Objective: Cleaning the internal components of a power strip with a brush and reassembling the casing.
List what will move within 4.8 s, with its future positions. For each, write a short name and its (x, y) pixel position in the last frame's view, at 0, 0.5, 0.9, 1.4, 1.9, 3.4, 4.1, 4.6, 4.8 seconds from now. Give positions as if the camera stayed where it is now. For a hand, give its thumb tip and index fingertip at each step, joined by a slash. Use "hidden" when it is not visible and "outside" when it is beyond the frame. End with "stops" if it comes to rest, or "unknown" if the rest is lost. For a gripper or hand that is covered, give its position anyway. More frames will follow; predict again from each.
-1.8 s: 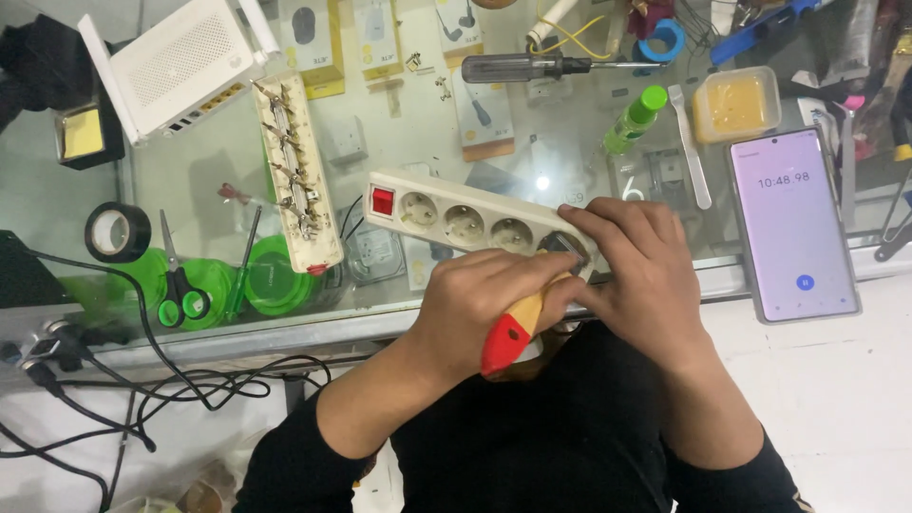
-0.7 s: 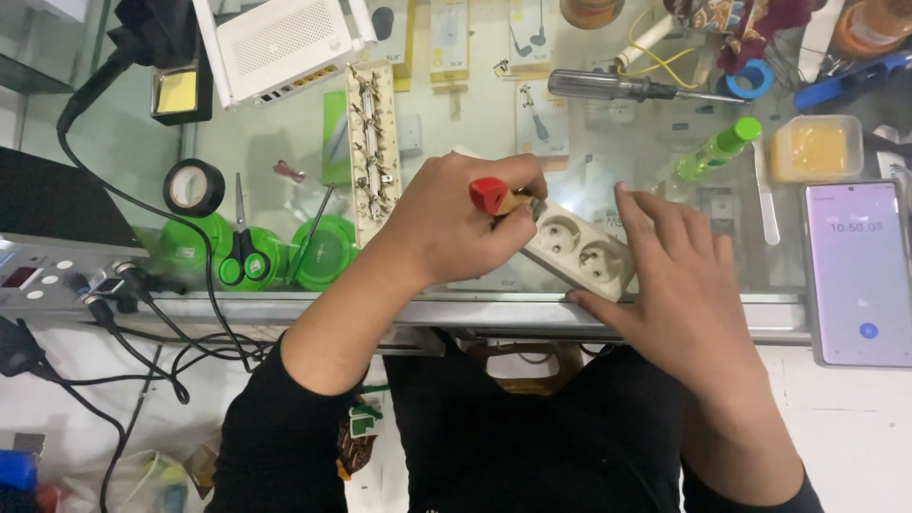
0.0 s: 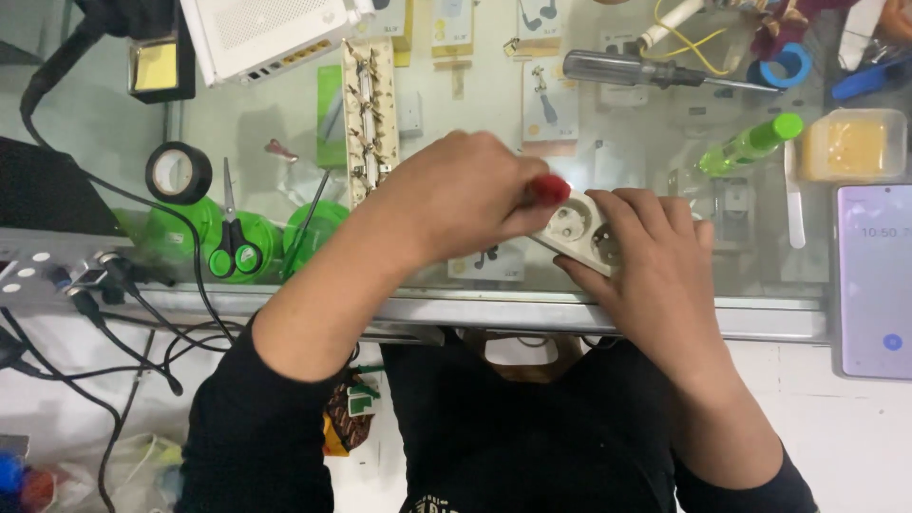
wooden paintbrush with red-tipped handle: (539, 194) (543, 136) (519, 215) (520, 239) (534, 253) (458, 174) (538, 264) (432, 133) (349, 171)
left hand: (554, 218)/(545, 204) (574, 144)/(515, 181) (541, 186)/(518, 214) (550, 216)/(518, 232) (558, 234)/(518, 232) (489, 160)/(509, 177) (547, 244)/(548, 227) (467, 114)/(454, 161) (377, 149)/(377, 125)
right hand: (561, 262)/(590, 197) (560, 266)/(588, 199) (560, 268)/(590, 203) (563, 267)/(591, 200) (565, 264)/(594, 199) (568, 268)/(588, 196) (570, 272)/(590, 197) (573, 271)/(591, 199) (582, 280)/(602, 185)

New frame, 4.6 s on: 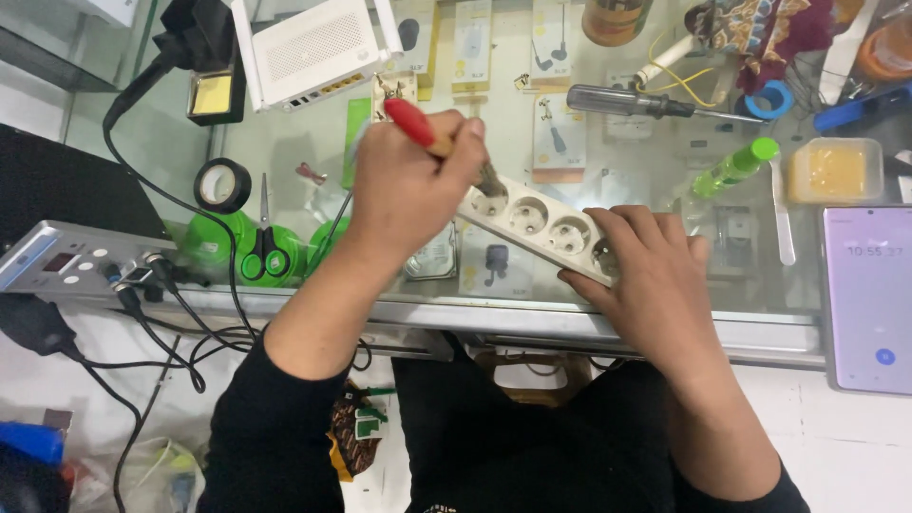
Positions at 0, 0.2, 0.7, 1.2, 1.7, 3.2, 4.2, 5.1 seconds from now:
wooden paintbrush with red-tipped handle: (446, 148) (374, 179) (452, 223) (486, 172) (533, 229) (453, 249) (467, 246) (383, 300)
white four-socket power strip cover with red switch: (543, 225) (542, 241) (534, 244) (538, 247) (542, 259) (542, 247) (542, 245) (549, 230)
left hand: (477, 132)/(465, 173) (399, 161)/(400, 142) (480, 234)/(480, 238) (503, 186)/(485, 213) (539, 248)/(504, 248) (478, 228)/(481, 250) (485, 220)/(470, 256) (386, 318)/(383, 270)
right hand: (573, 280)/(589, 213) (581, 287)/(599, 201) (511, 282)/(522, 215) (509, 279)/(522, 212) (515, 277)/(541, 229) (512, 281)/(520, 215) (513, 280)/(526, 215) (519, 243)/(548, 195)

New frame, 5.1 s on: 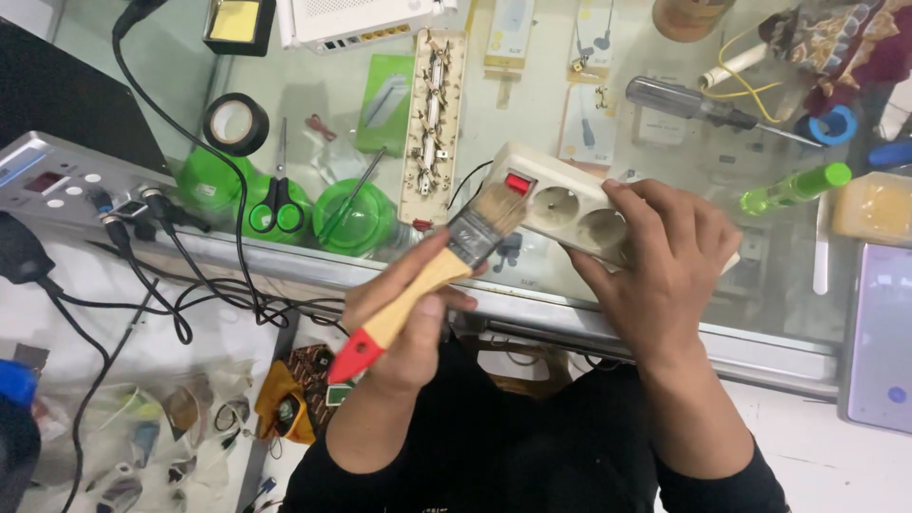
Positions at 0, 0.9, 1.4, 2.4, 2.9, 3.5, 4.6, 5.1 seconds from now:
wooden paintbrush with red-tipped handle: (432, 276) (553, 273) (512, 249) (547, 297) (557, 277) (607, 308) (562, 118) (562, 118)
white four-socket power strip cover with red switch: (606, 227) (594, 234) (595, 237) (592, 235) (601, 230) (599, 240) (598, 255) (611, 256)
maroon patterned cloth: (844, 50) (844, 50) (844, 50) (844, 50) (844, 50) (844, 50) (844, 50) outside
left hand: (434, 296)/(436, 244) (578, 266)/(578, 243) (533, 244)/(550, 228) (563, 283)/(563, 274) (582, 268)/(582, 245) (629, 294)/(640, 291) (809, 97)/(828, 103) (835, 42)/(843, 61)
right hand: (569, 235)/(614, 190) (566, 246)/(635, 168) (543, 263)/(644, 157) (643, 309)/(687, 249) (647, 304)/(705, 248) (650, 303)/(709, 258) (660, 322)/(704, 275) (656, 321)/(702, 270)

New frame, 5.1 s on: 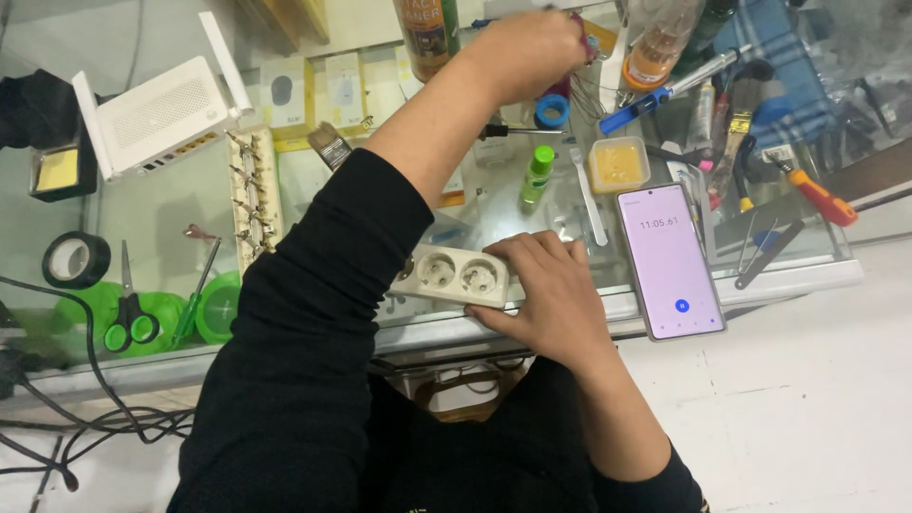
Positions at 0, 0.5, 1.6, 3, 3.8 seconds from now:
white four-socket power strip cover with red switch: (420, 269) (411, 264) (394, 272) (341, 256) (364, 266)
maroon patterned cloth: (584, 40) hidden (415, 394) (440, 337) (434, 361)
right hand: (468, 311)/(489, 257) (473, 319)/(474, 248) (438, 367)/(425, 357) (458, 312)/(486, 257) (469, 310)/(489, 260)

